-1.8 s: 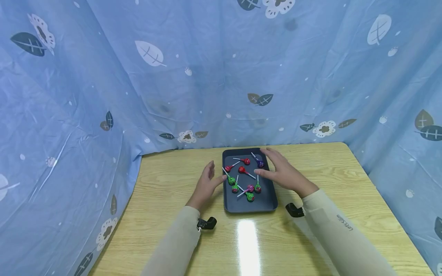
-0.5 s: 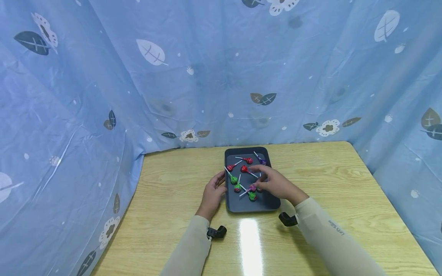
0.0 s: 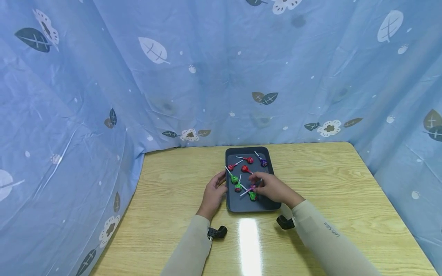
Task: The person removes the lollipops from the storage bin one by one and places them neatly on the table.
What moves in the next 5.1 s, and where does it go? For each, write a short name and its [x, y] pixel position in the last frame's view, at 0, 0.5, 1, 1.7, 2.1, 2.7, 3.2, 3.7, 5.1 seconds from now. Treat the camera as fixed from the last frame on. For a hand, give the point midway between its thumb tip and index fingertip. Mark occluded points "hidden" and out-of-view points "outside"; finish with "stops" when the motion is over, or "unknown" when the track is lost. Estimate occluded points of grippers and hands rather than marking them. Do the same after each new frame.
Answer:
pink lollipop: [252, 189] [252, 189] [252, 190] [251, 188] [252, 185] [258, 177] [264, 173] [272, 170] [293, 164]
right hand: [252, 186] [252, 188] [253, 192] [250, 191] [252, 187] [259, 179] [265, 175] [274, 170] [296, 162]

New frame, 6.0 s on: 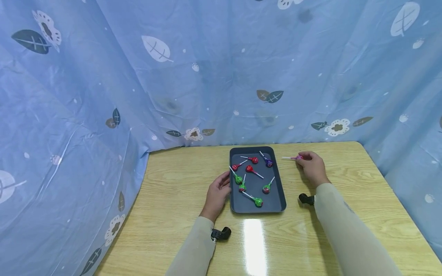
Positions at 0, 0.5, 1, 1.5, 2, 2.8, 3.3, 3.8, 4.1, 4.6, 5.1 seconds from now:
right hand: [300, 156] [298, 155] [298, 156] [299, 155] [300, 155] [298, 151] [287, 150] [275, 153] [268, 155] [258, 160] [252, 162]

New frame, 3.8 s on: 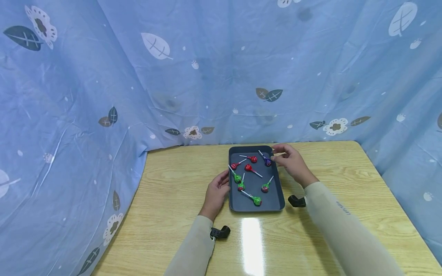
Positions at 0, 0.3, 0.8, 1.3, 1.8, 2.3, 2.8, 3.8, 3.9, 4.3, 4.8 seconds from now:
red lollipop: [250, 169] [250, 169] [250, 169] [250, 169] [248, 168] [249, 170] [250, 169] [252, 169] [252, 168] [253, 164] [255, 161]
right hand: [274, 152] [267, 154] [257, 159] [251, 161] [248, 165] [248, 170] [249, 170] [255, 165] [254, 164] [254, 161] [257, 159]

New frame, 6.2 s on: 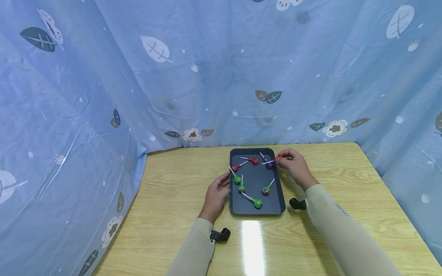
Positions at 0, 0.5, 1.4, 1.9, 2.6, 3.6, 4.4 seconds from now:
red lollipop: [277, 159] [284, 161] [294, 162] stops
right hand: [279, 157] [287, 159] [297, 160] [299, 163] stops

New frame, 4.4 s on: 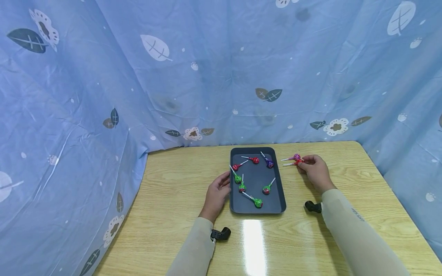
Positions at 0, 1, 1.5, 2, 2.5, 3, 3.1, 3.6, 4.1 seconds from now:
right hand: [303, 161] [302, 158] [300, 156] [293, 154] [287, 154] [279, 153] [278, 153] [270, 155] [265, 157]

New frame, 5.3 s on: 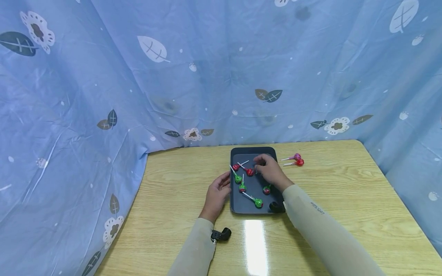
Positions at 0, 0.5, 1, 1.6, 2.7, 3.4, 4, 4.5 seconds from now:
purple lollipop: hidden [260, 168] [262, 160] [257, 165] [253, 169] [255, 164] [261, 161] [268, 159]
right hand: [257, 163] [262, 161] [263, 159] [257, 166] [253, 169] [256, 164] [263, 160] [271, 158]

